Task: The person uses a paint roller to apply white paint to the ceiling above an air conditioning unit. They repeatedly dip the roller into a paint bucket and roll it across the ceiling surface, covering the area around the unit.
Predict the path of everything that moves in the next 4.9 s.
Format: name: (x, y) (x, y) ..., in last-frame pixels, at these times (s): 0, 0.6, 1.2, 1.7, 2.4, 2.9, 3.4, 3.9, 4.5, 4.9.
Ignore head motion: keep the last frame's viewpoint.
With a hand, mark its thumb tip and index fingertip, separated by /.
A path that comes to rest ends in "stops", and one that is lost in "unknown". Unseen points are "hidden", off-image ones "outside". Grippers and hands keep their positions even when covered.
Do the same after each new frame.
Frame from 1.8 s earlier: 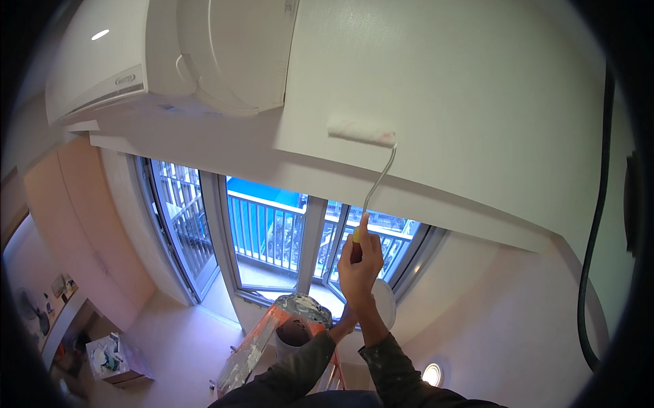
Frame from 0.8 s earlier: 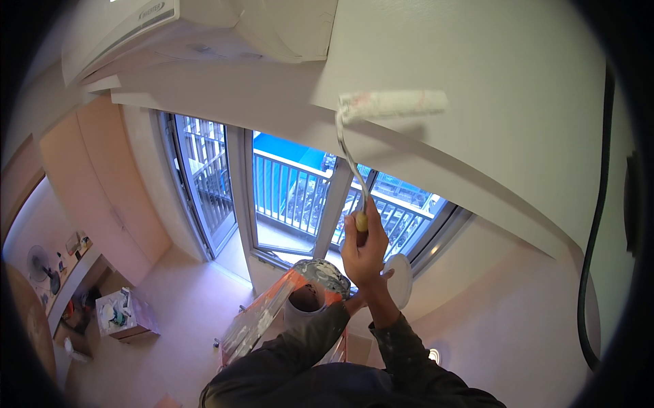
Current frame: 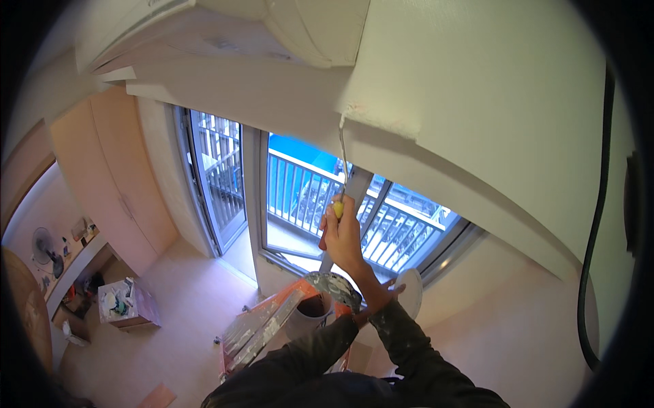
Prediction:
small paint roller with red and yellow handle: (344, 163) (353, 135) (360, 118) (369, 97) (387, 33) outside outside outside outside outside
right hand: (330, 209)/(331, 202) (333, 175)/(334, 169) (338, 159)/(336, 157) (349, 132)/(344, 137) (368, 60)/(362, 71) outside/(379, 6) outside outside outside outside

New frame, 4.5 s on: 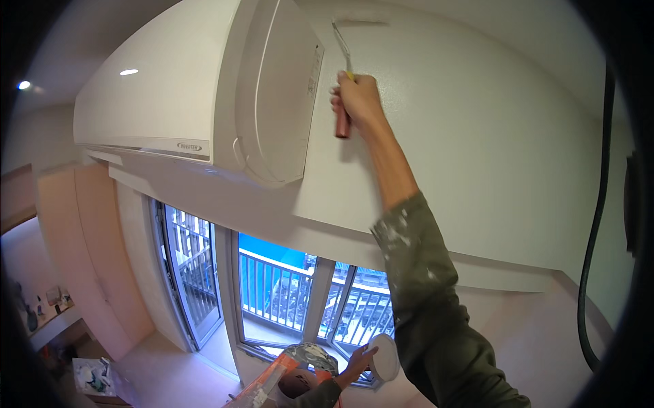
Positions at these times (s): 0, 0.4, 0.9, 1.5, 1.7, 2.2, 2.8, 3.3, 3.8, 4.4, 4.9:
small paint roller with red and yellow handle: (347, 61) (408, 59) (373, 30) (385, 28) (403, 39) (390, 68) (356, 82) (342, 88) (320, 202) (339, 304) (473, 340)
left hand: (378, 348)/(372, 346) (380, 347)/(374, 346) (379, 346)/(374, 344) (377, 347)/(373, 345) (379, 346)/(373, 346) (379, 347)/(373, 344) (378, 347)/(373, 346) (375, 349)/(373, 343) (375, 349)/(368, 348) (360, 350)/(358, 346) (365, 348)/(371, 343)
right hand: (341, 70)/(337, 84) (429, 75)/(424, 68) (397, 37)/(392, 31) (419, 33)/(414, 30) (429, 42)/(425, 37) (408, 85)/(407, 75) (357, 109)/(364, 101) (334, 109)/(344, 98) (308, 239)/(322, 220) (361, 349)/(369, 326) (467, 369)/(474, 358)

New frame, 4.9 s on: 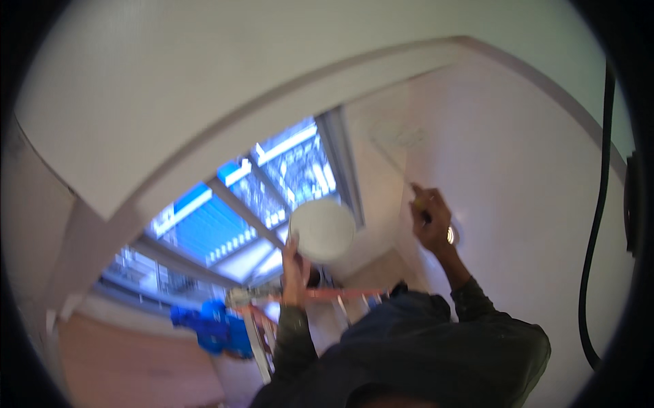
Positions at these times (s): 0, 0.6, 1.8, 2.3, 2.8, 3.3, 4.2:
small paint roller with red and yellow handle: (396, 166) (355, 209) (352, 214) (352, 203) (349, 208) (347, 207) (357, 201)
round white paint bucket lid: (323, 231) (315, 223) (306, 222) (305, 222) (308, 222) (321, 230) (320, 230)
left hand: (295, 238)/(300, 224) (288, 241)/(290, 228) (279, 245)/(282, 231) (280, 249)/(281, 234) (282, 247)/(283, 234) (287, 250)/(291, 238) (284, 250)/(289, 236)
right hand: (413, 201)/(412, 187) (394, 234)/(381, 219) (397, 233)/(374, 220) (408, 219)/(383, 210) (401, 217)/(374, 209) (394, 210)/(365, 205) (410, 204)/(384, 200)

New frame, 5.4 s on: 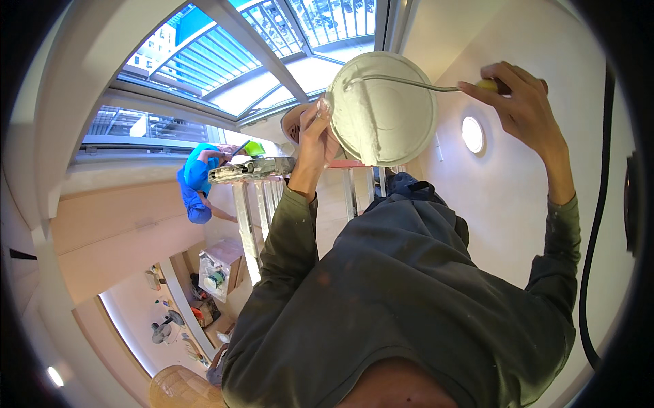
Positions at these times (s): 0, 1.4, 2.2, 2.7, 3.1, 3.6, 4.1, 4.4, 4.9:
small paint roller with red and yellow handle: (417, 84) (415, 80) (342, 73) (337, 81) (374, 92) hidden hidden hidden hidden
round white paint bucket lid: (381, 109) (348, 75) (287, 60) (283, 61) (292, 65) (335, 82) (339, 91) (332, 91) (332, 91)
left hand: (320, 105)/(335, 92) (305, 107)/(304, 81) (287, 113)/(273, 97) (276, 113)/(265, 94) (282, 104)/(270, 91) (303, 104)/(299, 82) (309, 104)/(313, 89) (304, 105)/(304, 94) (303, 107)/(303, 97)
right hand: (498, 94)/(464, 85) (458, 130)/(445, 102) (369, 142)/(366, 114) (364, 154)/(361, 123) (411, 173)/(407, 145) (589, 112)/(603, 103) unknown

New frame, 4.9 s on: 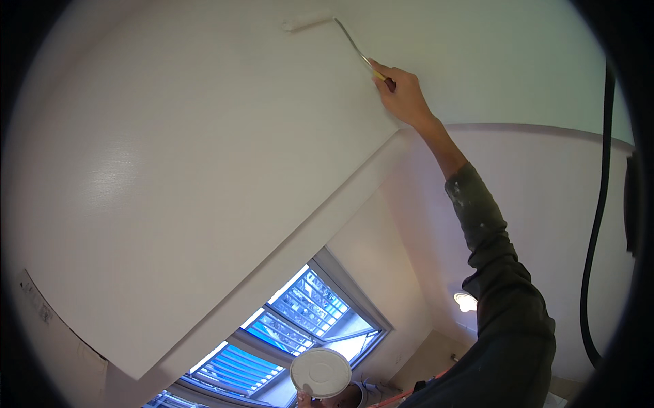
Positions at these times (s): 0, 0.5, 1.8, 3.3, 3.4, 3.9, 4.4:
small paint roller with red and yellow handle: (355, 46) outside outside (361, 35) (349, 21) outside (381, 69)
right hand: (377, 79)/(371, 60) (342, 19)/(336, 4) outside (387, 63)/(379, 46) (372, 45)/(365, 29) (348, 11)/outside (405, 102)/(399, 83)

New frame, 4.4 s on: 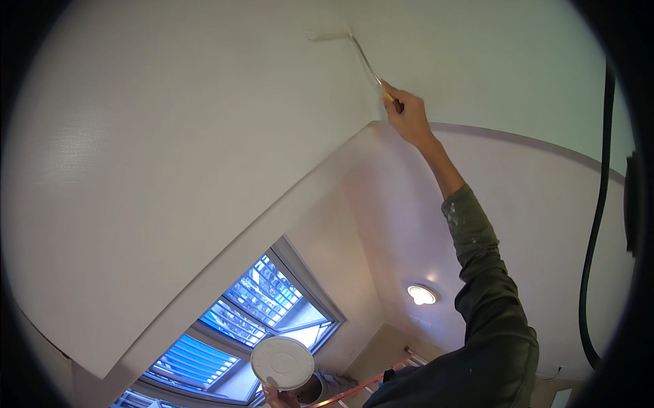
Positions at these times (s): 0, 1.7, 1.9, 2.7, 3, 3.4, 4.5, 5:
small paint roller with red and yellow handle: (369, 65) (387, 161) (387, 149) (381, 164) (375, 140) (379, 154) outside (359, 83)
right hand: (386, 99)/(384, 81) (400, 196)/(399, 178) (400, 189)/(399, 170) (395, 202)/(393, 183) (391, 182)/(389, 162) (394, 195)/(392, 175) (337, 7)/outside (378, 124)/(374, 102)

